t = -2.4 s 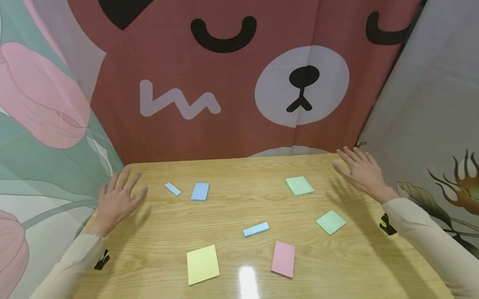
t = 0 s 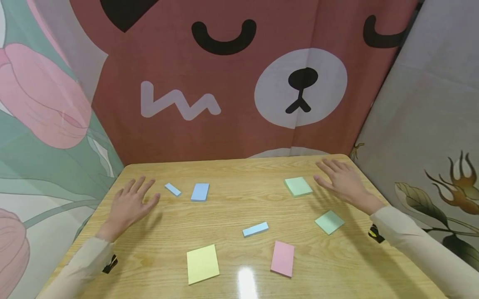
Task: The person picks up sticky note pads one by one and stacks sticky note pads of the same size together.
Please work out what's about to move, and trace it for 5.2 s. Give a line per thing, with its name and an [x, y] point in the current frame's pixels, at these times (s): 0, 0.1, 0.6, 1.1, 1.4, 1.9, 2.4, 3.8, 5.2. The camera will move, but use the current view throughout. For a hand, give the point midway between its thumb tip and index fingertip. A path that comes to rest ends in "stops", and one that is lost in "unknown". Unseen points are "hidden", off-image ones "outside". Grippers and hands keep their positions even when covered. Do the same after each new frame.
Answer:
left hand: [157, 189] [158, 190] [162, 191] [165, 191] [166, 191] [170, 192] [174, 193] stops
right hand: [319, 171] [319, 172] [315, 175] [310, 179] [307, 183] [302, 188] [297, 193] [277, 217] [265, 228]

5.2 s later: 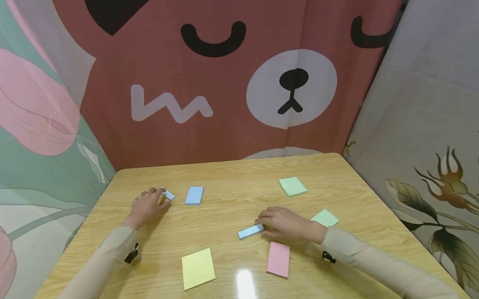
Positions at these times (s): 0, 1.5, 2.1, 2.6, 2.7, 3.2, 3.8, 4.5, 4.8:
left hand: [169, 196] [166, 198] [168, 198] [168, 195] [168, 196] [163, 198] [162, 200] [160, 203] [160, 205]

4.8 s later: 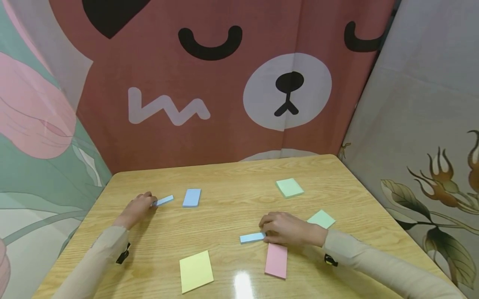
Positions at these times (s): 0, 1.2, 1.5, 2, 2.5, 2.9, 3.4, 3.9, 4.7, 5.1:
narrow blue sticky note pad: [163, 200] [163, 200] [163, 200] [163, 199] [164, 198] [165, 196] [167, 196] [174, 195] [184, 199] [192, 202]
left hand: [158, 208] [157, 209] [157, 209] [159, 207] [159, 205] [160, 204] [162, 204] [168, 201] [179, 205] [186, 208]

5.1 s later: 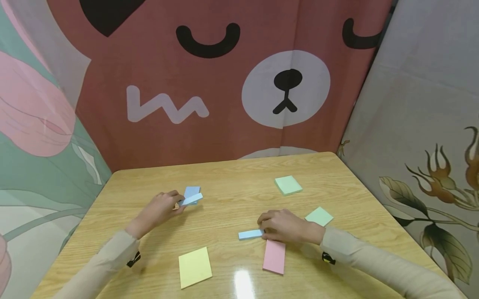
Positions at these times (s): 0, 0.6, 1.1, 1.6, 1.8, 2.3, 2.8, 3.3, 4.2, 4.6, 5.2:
narrow blue sticky note pad: [191, 199] [200, 203] [204, 205] [212, 206] [215, 208] [221, 213] [228, 216] [234, 223] [243, 226] [245, 229] [249, 231]
left hand: [185, 205] [194, 208] [199, 210] [207, 211] [210, 213] [217, 217] [224, 220] [230, 226] [238, 231] [240, 234] [243, 235]

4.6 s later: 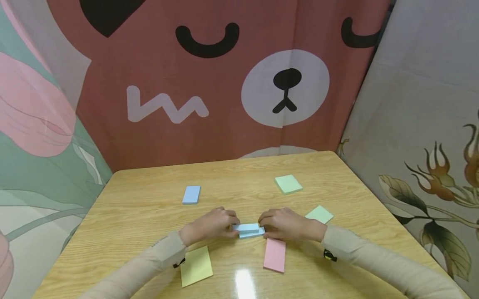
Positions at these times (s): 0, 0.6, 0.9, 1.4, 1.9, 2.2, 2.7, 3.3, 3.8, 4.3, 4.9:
right hand: [263, 233] [265, 234] [265, 234] [265, 233] [266, 234] [266, 234] [266, 234] [265, 234] [268, 233] [270, 232] [274, 231]

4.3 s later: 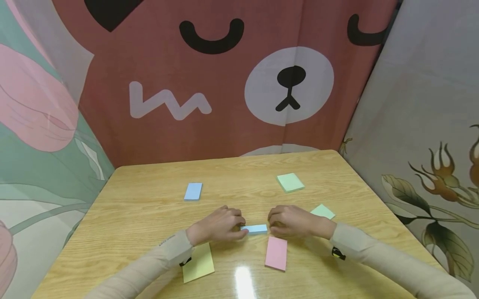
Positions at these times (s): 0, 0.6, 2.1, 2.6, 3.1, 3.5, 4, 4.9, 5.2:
pink sticky note pad: [276, 253] [276, 253] [276, 253] [276, 252] [277, 253] [277, 252] [281, 252] [284, 249] [284, 244]
left hand: [248, 230] [245, 226] [235, 220] [232, 220] [229, 219] [225, 214] [217, 203] [208, 196] [207, 195]
right hand: [272, 230] [276, 229] [275, 252] [274, 253] [274, 253] [274, 253] [278, 255] [282, 252] [283, 247]

